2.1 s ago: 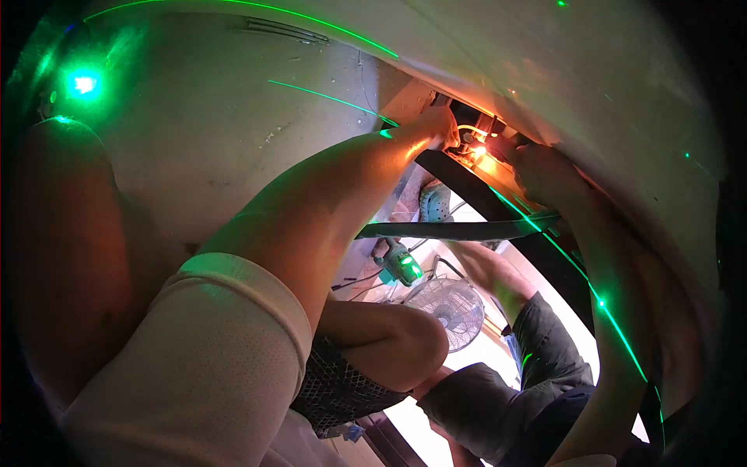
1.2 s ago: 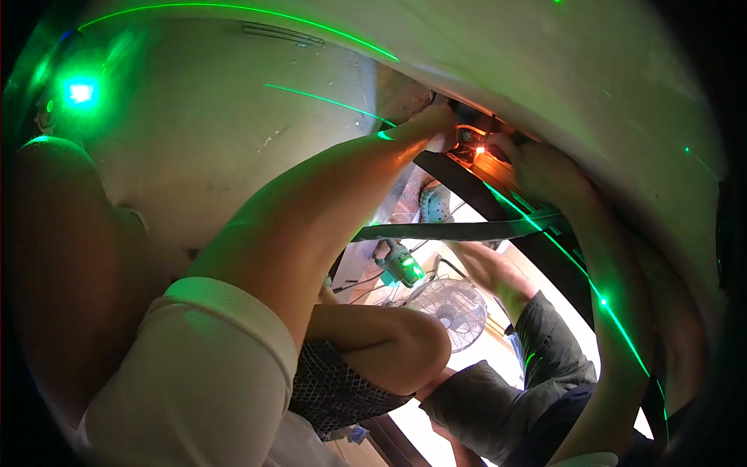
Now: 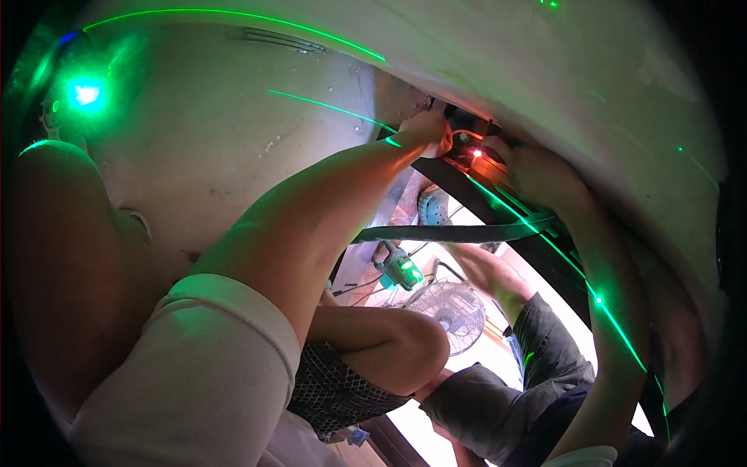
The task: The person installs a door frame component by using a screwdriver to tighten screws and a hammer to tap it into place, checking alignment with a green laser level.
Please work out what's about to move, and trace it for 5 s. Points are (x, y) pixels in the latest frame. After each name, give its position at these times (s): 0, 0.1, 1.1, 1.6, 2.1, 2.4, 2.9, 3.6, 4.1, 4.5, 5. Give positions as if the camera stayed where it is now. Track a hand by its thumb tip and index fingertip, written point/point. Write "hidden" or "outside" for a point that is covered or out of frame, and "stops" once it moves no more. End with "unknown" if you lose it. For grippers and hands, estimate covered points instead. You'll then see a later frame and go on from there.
right hand: (502, 164)/(495, 142) (503, 167)/(495, 144) (521, 174)/(498, 148) (513, 165)/(495, 143) (508, 171)/(496, 146) (514, 172)/(495, 147) (513, 170)/(500, 148) (504, 161)/(494, 140) (515, 167)/(498, 144) (510, 160)/(492, 141) (502, 164)/(496, 142)

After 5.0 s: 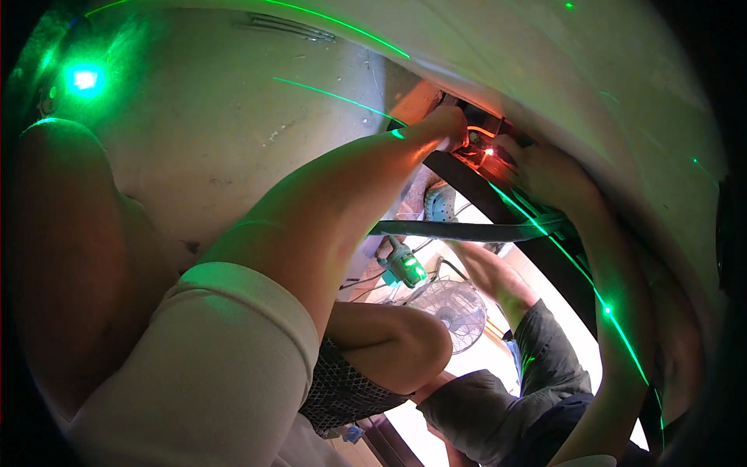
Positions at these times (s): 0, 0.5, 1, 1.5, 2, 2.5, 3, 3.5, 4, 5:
left hand: (456, 140)/(457, 143) (459, 138)/(456, 138) (458, 141)/(457, 140) (460, 141)/(459, 141) (457, 140)/(451, 139) (448, 119)/(450, 124) (453, 138)/(450, 140) (451, 138)/(452, 136) (453, 141)/(449, 140) (442, 137)/(439, 132)
right hand: (513, 167)/(507, 145) (520, 170)/(504, 144) (516, 165)/(503, 140) (524, 168)/(505, 146) (525, 163)/(506, 143) (534, 173)/(511, 142) (517, 158)/(510, 143) (512, 158)/(511, 145) (531, 172)/(509, 146) (525, 163)/(515, 145)

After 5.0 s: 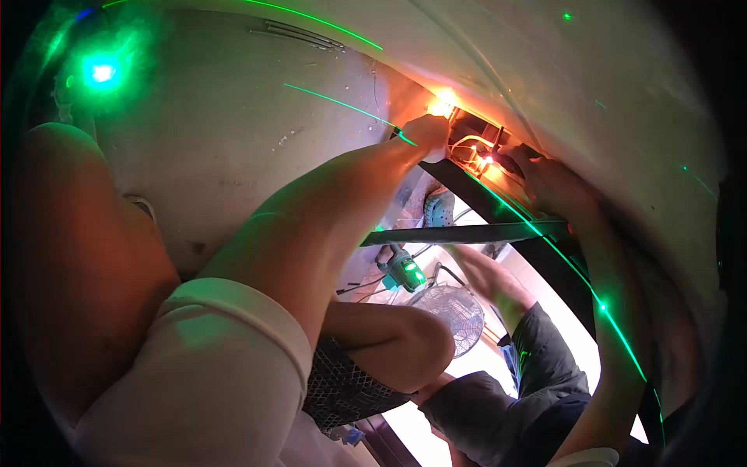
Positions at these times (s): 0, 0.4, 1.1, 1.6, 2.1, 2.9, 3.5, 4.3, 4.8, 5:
left hand: (442, 148)/(439, 144) (449, 153)/(451, 150) (448, 146)/(454, 147) (453, 145)/(456, 145) (456, 143)/(457, 142) stops

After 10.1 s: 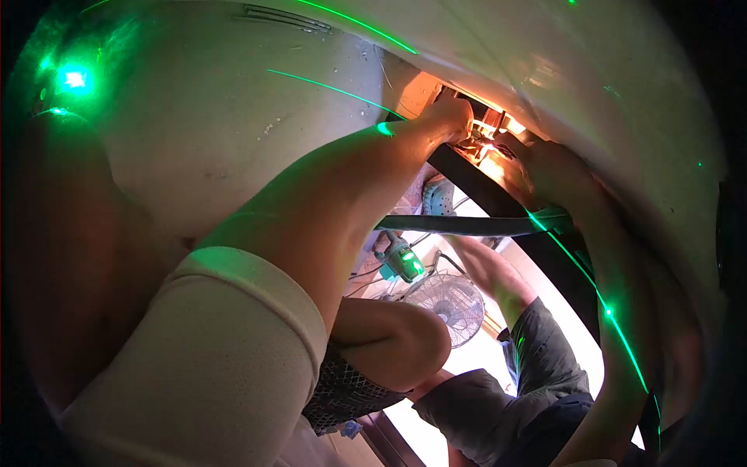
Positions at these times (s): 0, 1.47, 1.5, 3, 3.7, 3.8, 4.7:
black welding torch with hose: (504, 151) (505, 148) (512, 153) (509, 148) (388, 124) (401, 123) (358, 137)
left hand: (457, 133)/(459, 134) (457, 133)/(455, 133) (458, 134)/(456, 134) (415, 108)/(419, 86) (327, 64)/(332, 51) (314, 66)/(317, 54) (294, 78)/(286, 80)
right hand: (530, 172)/(512, 146) (528, 168)/(509, 142) (530, 168)/(510, 141) (515, 153)/(514, 142) (376, 149)/(388, 150) (383, 142)/(396, 146) (326, 143)/(325, 152)

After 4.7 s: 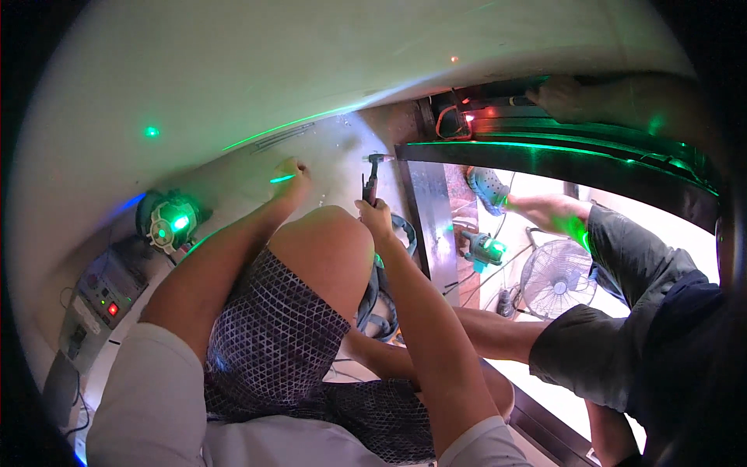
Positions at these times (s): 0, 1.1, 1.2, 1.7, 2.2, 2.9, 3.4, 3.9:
black welding torch with hose: (371, 182) (358, 174) stops
left hand: (306, 168)/(302, 173) (160, 213)/(153, 185) (162, 217)/(150, 189) (174, 215)/(169, 211) (222, 192)/(205, 213) (233, 173)/(215, 198) (218, 209)/(203, 225) (187, 250)/(180, 262)
right hand: (357, 199)/(363, 205) (351, 213)/(374, 195) (355, 218)/(378, 199) (370, 235)/(378, 219) (350, 229)/(355, 217) (349, 237)/(353, 228) (351, 255)/(355, 247) (365, 351)/(373, 327)

